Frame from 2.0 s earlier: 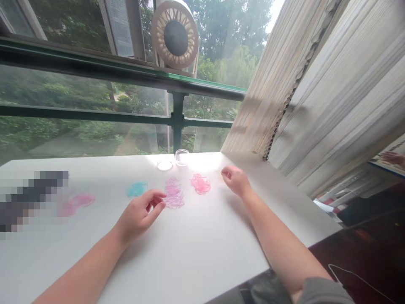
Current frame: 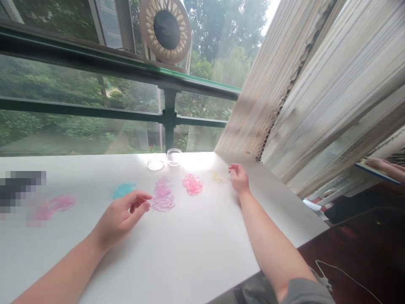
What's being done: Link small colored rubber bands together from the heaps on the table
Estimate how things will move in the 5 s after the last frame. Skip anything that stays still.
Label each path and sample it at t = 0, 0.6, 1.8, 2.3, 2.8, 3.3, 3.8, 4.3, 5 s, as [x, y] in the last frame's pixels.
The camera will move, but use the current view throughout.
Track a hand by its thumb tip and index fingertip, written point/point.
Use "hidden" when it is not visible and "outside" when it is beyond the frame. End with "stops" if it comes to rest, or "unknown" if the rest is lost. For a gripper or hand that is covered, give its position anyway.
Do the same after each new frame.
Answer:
small pink rubber band: hidden hidden hidden hidden hidden [73, 208] [91, 196] [160, 213] [161, 217]
left hand: [149, 204]/[150, 203] [148, 205]/[151, 208] [70, 212]/[66, 215] [63, 210]/[63, 212] [67, 215]/[66, 216] [75, 211]/[71, 217] [88, 197]/[90, 201] [157, 215]/[156, 218] [157, 217]/[156, 224]
right hand: [232, 171]/[230, 167] [189, 196]/[186, 198] [174, 211]/[172, 214] [174, 209]/[172, 212] [174, 208]/[172, 211] [174, 209]/[171, 212] [170, 213]/[168, 215] [163, 218]/[163, 216] [164, 218]/[164, 219]

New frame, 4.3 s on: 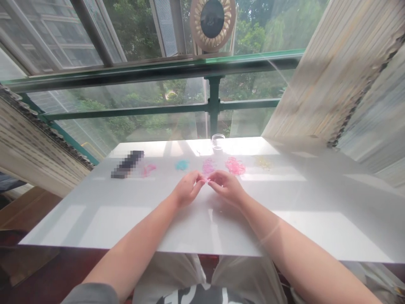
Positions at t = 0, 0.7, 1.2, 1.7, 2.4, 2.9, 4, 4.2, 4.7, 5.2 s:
small pink rubber band: [206, 181] [207, 183] [206, 183] [205, 184] [204, 185] [203, 186] [149, 167] hidden hidden hidden
small pink rubber band: hidden hidden hidden hidden hidden hidden hidden [150, 168] [207, 178] [207, 180]
left hand: [204, 181]/[203, 184] [204, 183]/[203, 188] [204, 183]/[203, 188] [204, 183]/[202, 188] [203, 185]/[203, 191] [204, 185]/[202, 190] [148, 168]/[146, 169] [148, 168]/[146, 165] [202, 183]/[204, 176] [204, 183]/[206, 182]
right hand: [208, 184]/[209, 183] [209, 184]/[209, 185] [209, 186]/[209, 187] [210, 187]/[209, 186] [208, 187]/[205, 188] [208, 187]/[204, 189] [219, 176]/[216, 176] [218, 176]/[216, 176] [211, 180]/[211, 181] [210, 181]/[210, 180]

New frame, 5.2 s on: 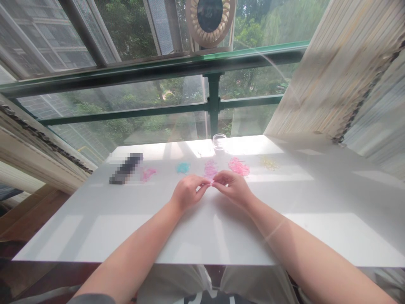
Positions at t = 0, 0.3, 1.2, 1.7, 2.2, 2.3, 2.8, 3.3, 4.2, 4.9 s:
small pink rubber band: [211, 183] [209, 182] [208, 172] [187, 164] [154, 173] [155, 173] hidden hidden hidden hidden
small pink rubber band: hidden hidden hidden hidden hidden hidden hidden [158, 173] [217, 176] [211, 178]
left hand: [208, 186]/[210, 186] [207, 183]/[208, 183] [204, 177]/[209, 174] [183, 167]/[186, 165] [150, 174]/[152, 174] [153, 176]/[154, 175] [156, 175]/[156, 178] [158, 175]/[157, 177] [214, 178]/[214, 180] [208, 178]/[209, 182]
right hand: [214, 184]/[215, 184] [220, 179]/[219, 176] [224, 174]/[224, 173] [223, 176]/[223, 176] [220, 180]/[220, 183] [219, 181]/[220, 183] [218, 183]/[219, 187] [217, 183]/[218, 188] [216, 179]/[215, 177] [216, 181]/[215, 180]

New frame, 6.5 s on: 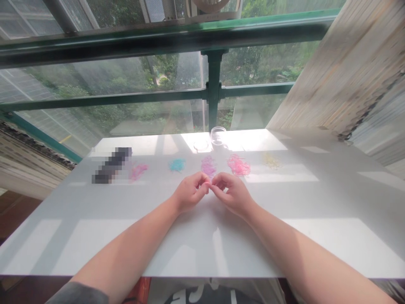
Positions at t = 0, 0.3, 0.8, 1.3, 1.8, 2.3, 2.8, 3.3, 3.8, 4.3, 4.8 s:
small pink rubber band: [209, 184] [211, 183] [156, 161] [143, 168] hidden hidden hidden hidden hidden hidden hidden
small yellow rubber band: hidden hidden hidden hidden hidden [204, 188] [205, 189] [204, 190] [205, 188] [207, 188] [285, 161]
left hand: [209, 185]/[208, 188] [209, 184]/[209, 188] [157, 163]/[157, 164] [141, 169]/[141, 168] [163, 165]/[166, 163] [200, 188]/[203, 189] [201, 191]/[201, 191] [200, 190]/[201, 192] [200, 190]/[201, 191] [199, 190]/[200, 191] [195, 186]/[194, 189]
right hand: [212, 188]/[213, 189] [213, 187]/[212, 187] [216, 186]/[214, 187] [216, 186]/[217, 188] [213, 189]/[212, 191] [211, 193]/[206, 193] [211, 194]/[206, 194] [210, 194]/[206, 190] [210, 191]/[208, 193] [212, 190]/[209, 192] [285, 162]/[281, 162]

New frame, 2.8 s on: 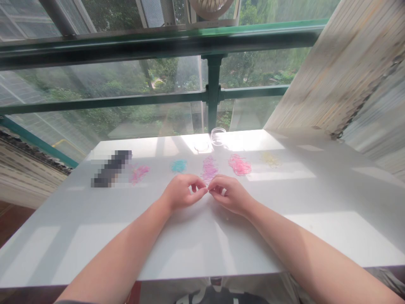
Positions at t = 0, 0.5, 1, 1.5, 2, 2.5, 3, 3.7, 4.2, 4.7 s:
small yellow rubber band: [208, 189] [208, 189] [208, 188] [211, 187] [284, 160] [278, 157] stops
left hand: [205, 191]/[204, 191] [203, 190]/[205, 192] [203, 190]/[204, 191] [203, 190]/[204, 191] [199, 186]/[198, 189] [199, 185]/[197, 189] [198, 185]/[195, 188] stops
right hand: [215, 193]/[210, 194] [214, 193]/[209, 190] [214, 191]/[212, 192] [216, 189]/[213, 191] [284, 160]/[280, 161] [282, 159]/[276, 159] [282, 160]/[274, 158] [288, 162]/[278, 152] [287, 161]/[278, 155] [288, 163]/[279, 159]

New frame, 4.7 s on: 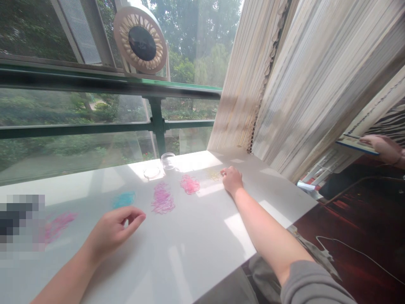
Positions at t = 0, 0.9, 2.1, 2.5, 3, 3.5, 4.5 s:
left hand: [144, 217]/[142, 222] [144, 218]/[142, 222] [133, 212]/[133, 216] outside/[16, 219] [34, 249]/[39, 243] [53, 250]/[52, 248] [64, 236]/[68, 236]
right hand: [227, 176]/[221, 174] [224, 177]/[220, 175] [227, 174]/[224, 167] [215, 183]/[214, 179] [215, 185]/[214, 182] stops

